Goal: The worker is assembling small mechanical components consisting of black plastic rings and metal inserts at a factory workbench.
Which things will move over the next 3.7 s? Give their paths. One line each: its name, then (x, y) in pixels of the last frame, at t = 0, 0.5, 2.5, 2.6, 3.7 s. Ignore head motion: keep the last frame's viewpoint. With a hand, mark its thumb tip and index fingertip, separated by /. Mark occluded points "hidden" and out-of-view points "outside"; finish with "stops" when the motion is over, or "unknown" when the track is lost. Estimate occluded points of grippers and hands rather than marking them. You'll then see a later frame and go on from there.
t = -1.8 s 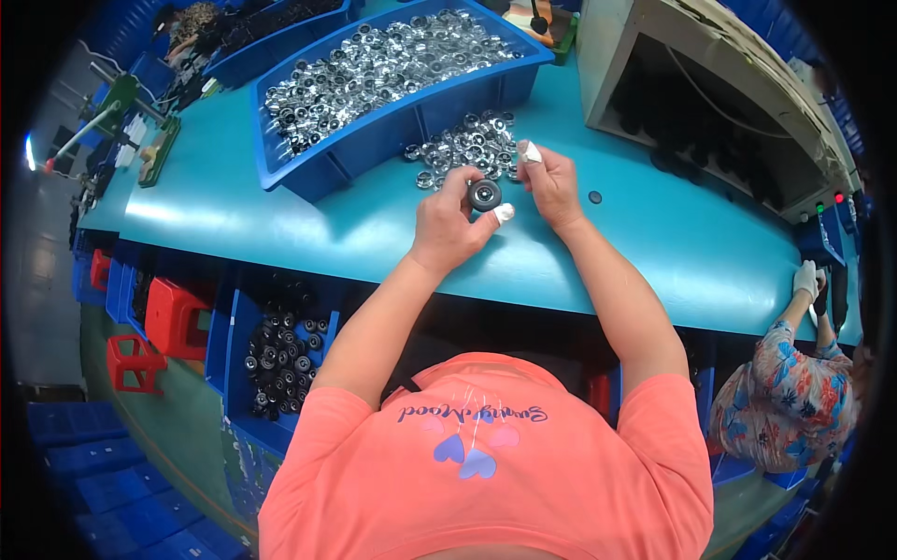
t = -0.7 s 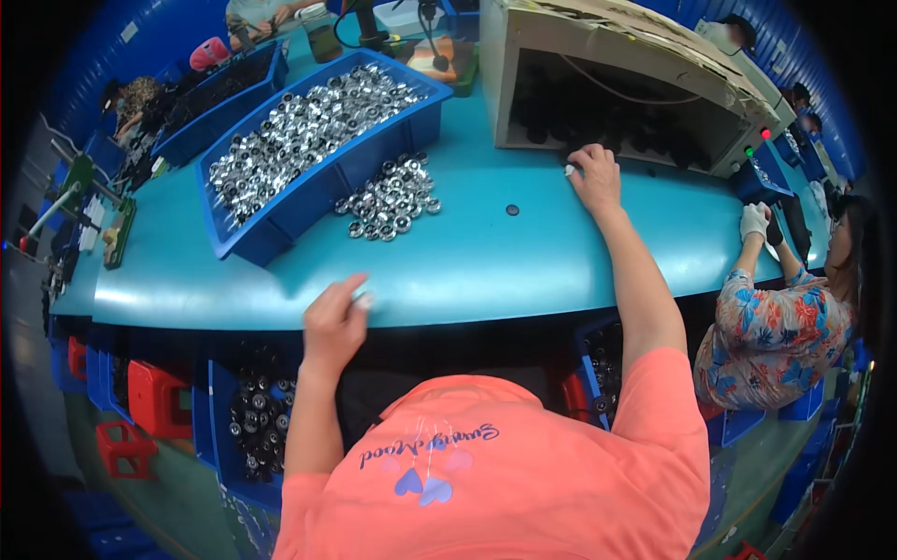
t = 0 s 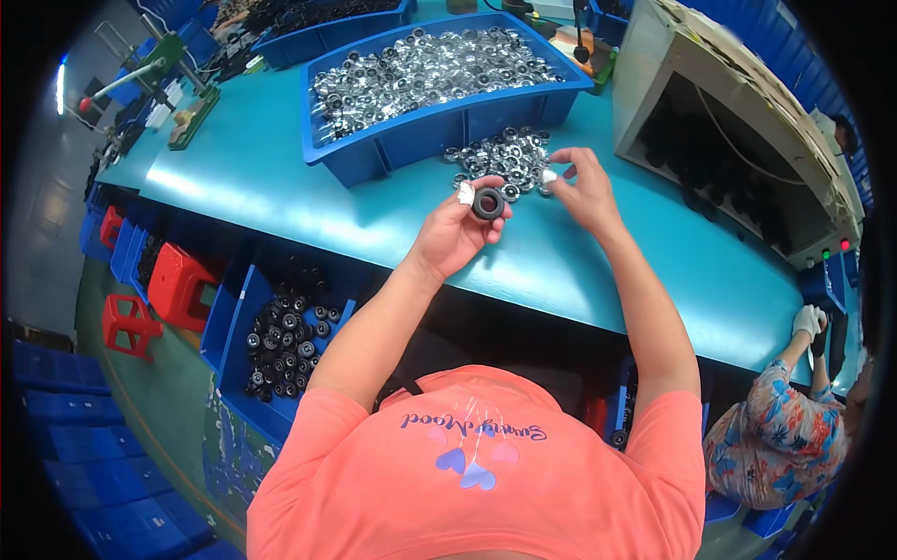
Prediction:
black plastic ring: (488, 203) (482, 202) (465, 185) stops
shiny metal insert: hidden (564, 181) (487, 178) (486, 179) (477, 197)
left hand: (466, 184)/(498, 183) (459, 186)/(491, 183) (468, 187)/(475, 172) stops
right hand: (547, 177)/(554, 164) (547, 186)/(552, 173) (485, 204)/(483, 175) (485, 204)/(482, 175) (484, 206)/(475, 183)

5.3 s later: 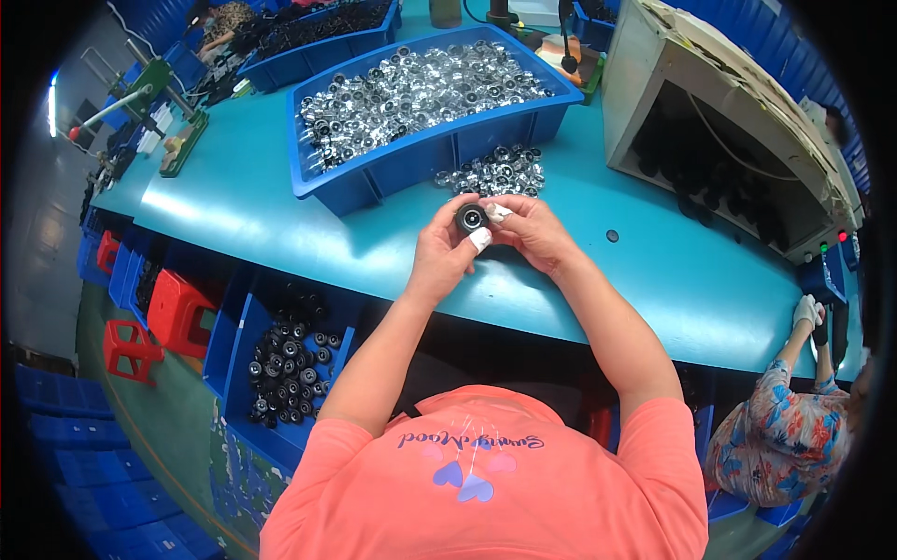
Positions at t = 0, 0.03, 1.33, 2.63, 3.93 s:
black plastic ring: (471, 218) (472, 218) (284, 320) hidden hidden
shiny metal insert: (472, 218) (472, 218) (285, 318) hidden hidden
left hand: (484, 232)/(479, 198) (481, 231)/(479, 200) (301, 323)/(281, 303) (510, 189)/(519, 161) (487, 179)/(527, 191)
right hand: (490, 209)/(478, 210) (490, 209)/(479, 211) (674, 201)/(679, 192) (550, 206)/(546, 174) (539, 202)/(536, 183)

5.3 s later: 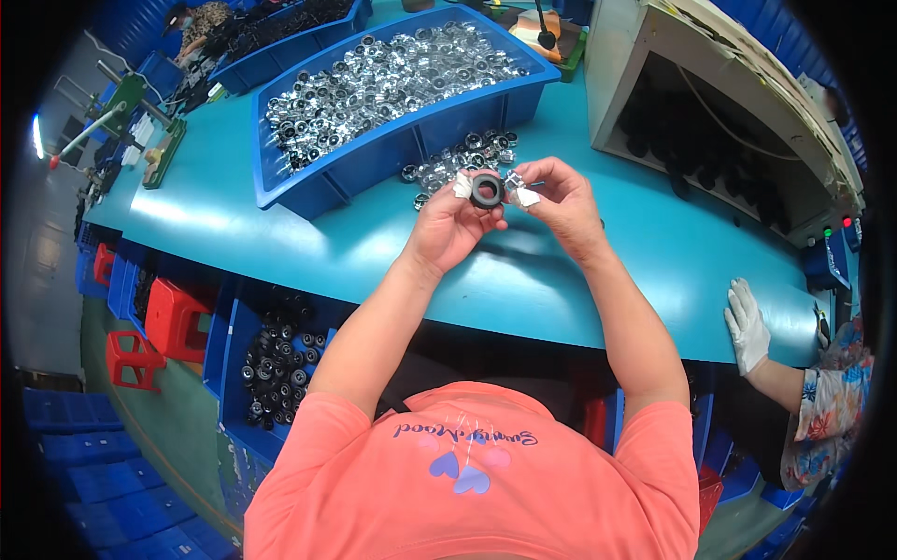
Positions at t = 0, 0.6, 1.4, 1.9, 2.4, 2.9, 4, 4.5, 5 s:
shiny metal insert: (514, 183) (518, 173) (500, 194) (494, 200) hidden hidden hidden hidden hidden
left hand: (462, 178)/(492, 177) (465, 179)/(496, 172) (495, 193)/(502, 173) (485, 191)/(495, 174) (494, 192)/(500, 178) stops
right hand: (517, 200)/(523, 182) (518, 196)/(519, 170) (504, 207)/(505, 184) (501, 209)/(495, 184) (512, 210)/(504, 183) (519, 201)/(505, 180) stops

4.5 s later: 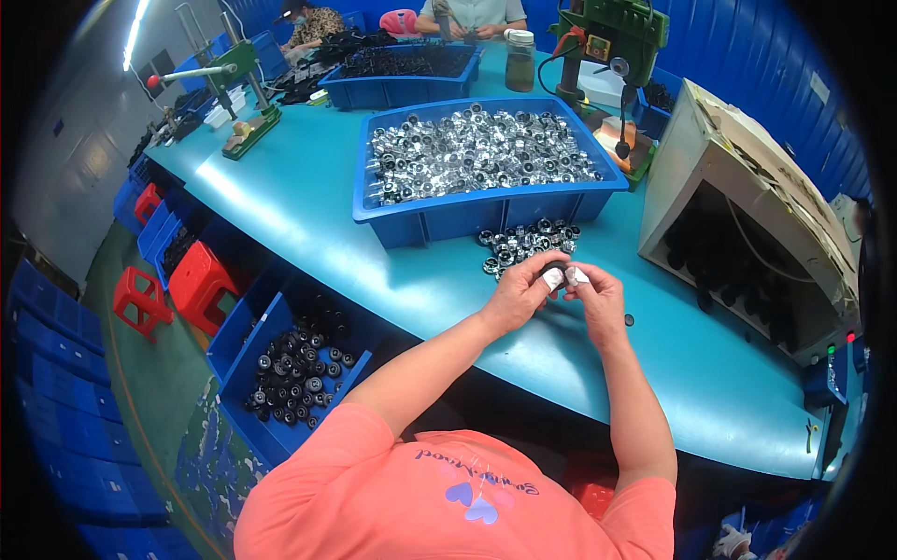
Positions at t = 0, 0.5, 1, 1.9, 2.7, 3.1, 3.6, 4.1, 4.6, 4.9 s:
left hand: (557, 278)/(567, 262) (553, 276)/(564, 260) (560, 298)/(568, 257) (558, 294)/(573, 259) (558, 293)/(568, 261) (561, 297)/(567, 265) (560, 295)/(569, 265) (556, 292)/(567, 263) (568, 300)/(571, 264) (567, 298)/(570, 264)

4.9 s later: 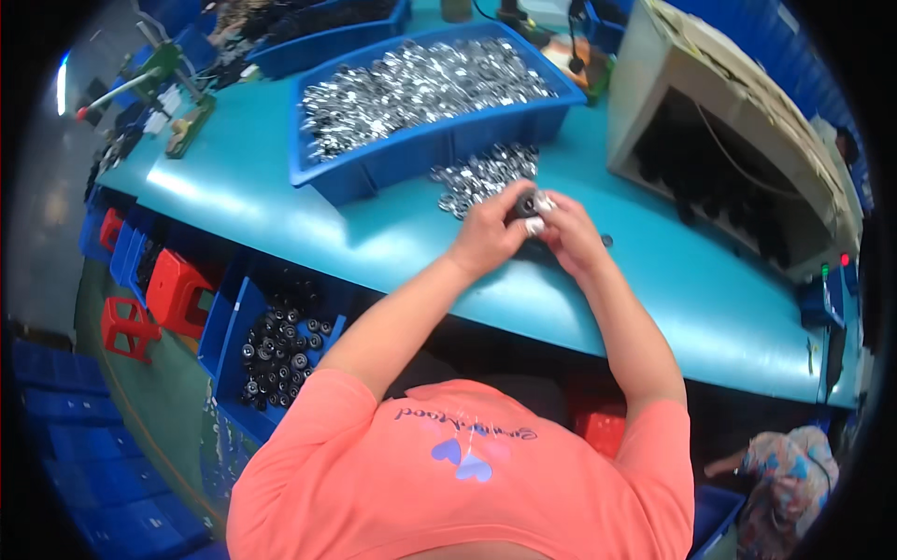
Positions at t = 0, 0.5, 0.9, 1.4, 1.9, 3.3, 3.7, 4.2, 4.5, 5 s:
black plastic ring: (528, 204) (524, 200) (528, 202) (528, 207) (437, 234) hidden hidden hidden hidden hidden
shiny metal insert: (530, 204) (526, 201) (528, 202) (529, 208) (437, 234) hidden hidden hidden hidden hidden
black plastic ring: hidden hidden hidden hidden hidden (495, 172) (483, 168) (478, 162) (491, 170) (494, 175)
shiny metal insert: hidden hidden hidden hidden hidden hidden (540, 160) (527, 161) (513, 179) (511, 179)
left hand: (537, 224)/(535, 188) (534, 218)/(534, 185) (536, 226)/(533, 185) (541, 231)/(532, 191) (449, 251)/(430, 219) (479, 164)/(505, 157) (457, 153)/(490, 144) (458, 158)/(487, 144) (498, 185)/(490, 151) (500, 186)/(494, 158)
right hand: (540, 198)/(525, 195) (543, 190)/(527, 198) (548, 186)/(528, 196) (546, 188)/(525, 196) (596, 175)/(582, 182) (540, 175)/(534, 155) (547, 170)/(541, 150) (524, 177)/(524, 156) (503, 193)/(505, 168) (502, 196)/(508, 168)

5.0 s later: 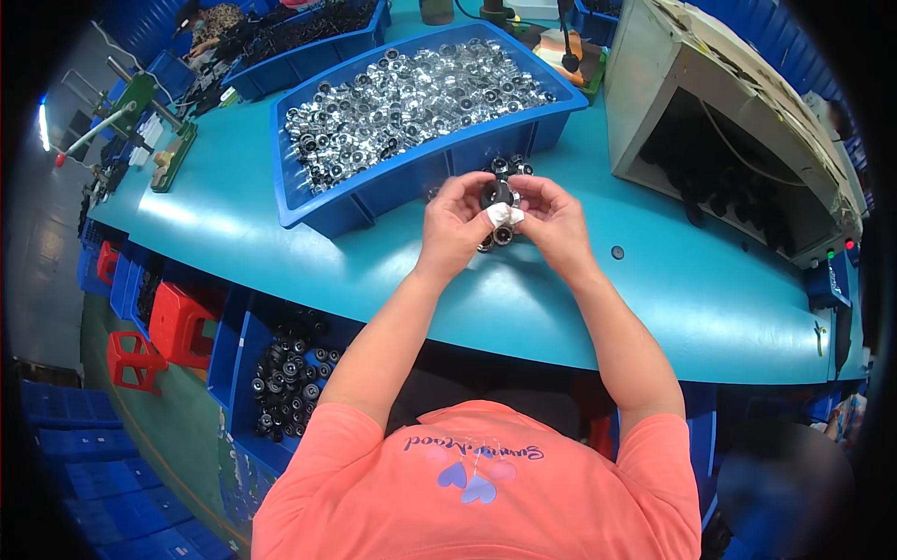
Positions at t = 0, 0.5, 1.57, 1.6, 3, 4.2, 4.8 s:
shiny metal insert: (514, 199) (517, 196) (498, 209) (498, 208) (509, 210) (501, 210) hidden
left hand: (504, 209)/(495, 178) (493, 204)/(508, 178) (495, 202)/(501, 189) (495, 203)/(501, 190) (515, 231)/(517, 187) (513, 236)/(496, 195) (293, 347)/(280, 316)
right hand: (507, 218)/(510, 186) (515, 211)/(516, 177) (507, 220)/(496, 194) (507, 219)/(498, 193) (508, 214)/(508, 199) (519, 199)/(505, 187) (673, 211)/(699, 203)

